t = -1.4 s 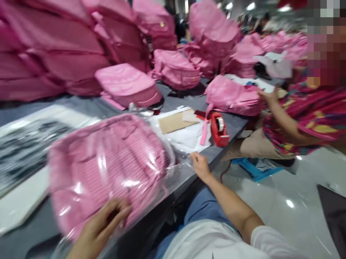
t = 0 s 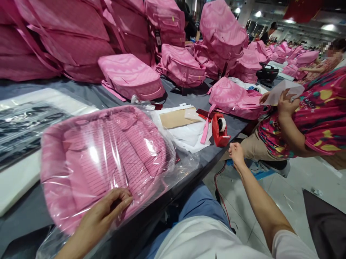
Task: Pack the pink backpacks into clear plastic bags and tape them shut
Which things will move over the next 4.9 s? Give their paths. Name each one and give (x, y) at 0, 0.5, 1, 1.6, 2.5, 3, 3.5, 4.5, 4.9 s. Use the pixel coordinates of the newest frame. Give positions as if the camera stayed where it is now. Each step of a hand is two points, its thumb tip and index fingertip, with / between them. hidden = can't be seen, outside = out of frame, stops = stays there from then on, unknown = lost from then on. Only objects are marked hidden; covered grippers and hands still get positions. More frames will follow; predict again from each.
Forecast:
pink backpack: (105, 163) (103, 166) (97, 167) (101, 164) (100, 167) (104, 164) (63, 188) (101, 160) (115, 158)
clear plastic bag: (110, 170) (98, 180) (89, 183) (99, 176) (105, 173) (110, 172) (56, 205) (111, 169) (122, 165)
piece of clear tape: (230, 146) (160, 168) (149, 153) hidden hidden hidden hidden hidden hidden
piece of clear tape: hidden hidden hidden hidden (226, 130) (229, 144) (97, 209) (100, 210) hidden
left hand: (133, 199)/(126, 208) (128, 196)/(124, 203) (127, 197)/(123, 205) (96, 225)/(91, 231) (82, 226)/(88, 227) (83, 223)/(91, 223) (84, 220)/(93, 217) (82, 220)/(88, 219) (66, 197)/(67, 200)
right hand: (226, 139)/(230, 145) (161, 177)/(175, 169) (150, 167)/(150, 158) (151, 194)/(152, 182) (226, 128)/(228, 135) (226, 138)/(230, 144) (90, 223)/(123, 201) (117, 230)/(95, 225) (197, 165)/(196, 158)

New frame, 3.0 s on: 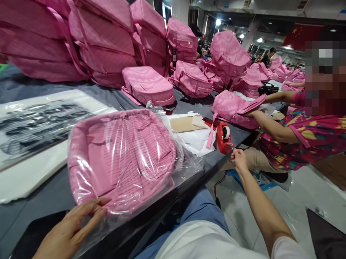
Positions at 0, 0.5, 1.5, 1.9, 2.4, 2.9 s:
pink backpack: (122, 158) (96, 172) (125, 152) (131, 153) (86, 171) hidden
clear plastic bag: (126, 165) (104, 178) (132, 160) (137, 160) (86, 167) hidden
piece of clear tape: (232, 149) (127, 188) (116, 198) hidden hidden hidden
left hand: (100, 209)/(104, 212) (105, 205)/(110, 204) (103, 204)/(105, 206) (89, 184)/(87, 188) (116, 207)/(92, 179) unknown
right hand: (230, 143)/(233, 150) (125, 196)/(146, 185) (129, 219)/(111, 212) (203, 166)/(202, 160) unknown

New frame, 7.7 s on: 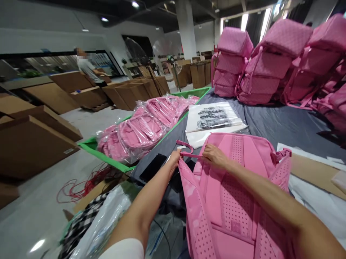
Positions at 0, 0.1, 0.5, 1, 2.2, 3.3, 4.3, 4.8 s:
pink backpack: (238, 198) (234, 193) (228, 196) (231, 200) (236, 201) (233, 193) (238, 214) (237, 198)
left hand: (182, 145)/(184, 149) (181, 142)/(181, 148) (187, 129)/(184, 127) (226, 137)/(223, 138) (288, 163)/(291, 148) (216, 139)/(213, 143) (231, 154)/(230, 155) (245, 167)/(244, 153)
right hand: (201, 156)/(205, 162) (201, 152)/(204, 158) (190, 132)/(187, 131) (224, 215)/(223, 217) (321, 151)/(330, 156) (241, 147)/(242, 137) (245, 163)/(245, 156) (247, 150)/(245, 146)

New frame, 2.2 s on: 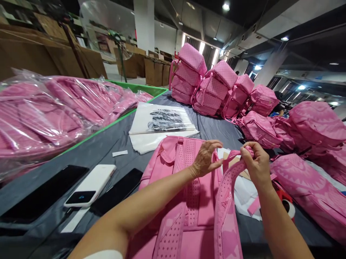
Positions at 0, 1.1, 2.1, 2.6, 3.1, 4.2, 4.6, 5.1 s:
pink backpack: (187, 198) (183, 193) (187, 213) (186, 198) (187, 195) (185, 186) (191, 185) (185, 180)
left hand: (223, 158)/(225, 148) (171, 141)/(167, 145) (184, 156)/(183, 157) (195, 167)/(195, 155) (195, 167)/(196, 154) (196, 164)/(197, 151) (192, 155)/(196, 150) (195, 190)/(193, 193)
right hand: (238, 147)/(242, 150) (193, 149)/(194, 140) (195, 163)/(195, 157) (198, 152)/(196, 149) (204, 155)/(202, 149) (176, 145)/(177, 140) (180, 159)/(178, 153) (179, 182)/(177, 175)

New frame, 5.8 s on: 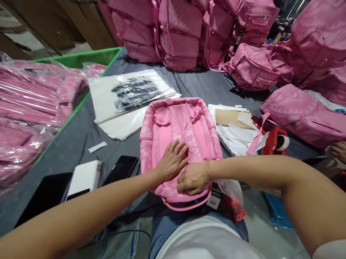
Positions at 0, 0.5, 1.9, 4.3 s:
pink backpack: (180, 150) (179, 151) (184, 165) (177, 148)
left hand: (188, 160)/(188, 150) (186, 160)/(187, 144) (183, 137)/(178, 127) (190, 132)/(191, 121)
right hand: (185, 195)/(184, 194) (178, 188)/(181, 186) (195, 111)/(194, 94) unknown

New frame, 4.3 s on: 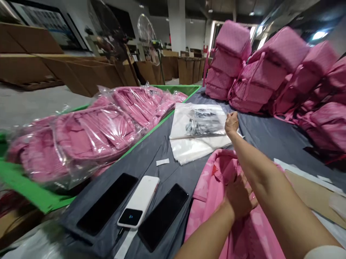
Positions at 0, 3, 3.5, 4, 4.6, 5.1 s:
pink backpack: (232, 209) outside outside (250, 245) (253, 190) (253, 190)
clear plastic bag: hidden (257, 233) outside outside (256, 222) (256, 222)
left hand: (258, 196)/(261, 182) (181, 241)/(179, 238) unknown

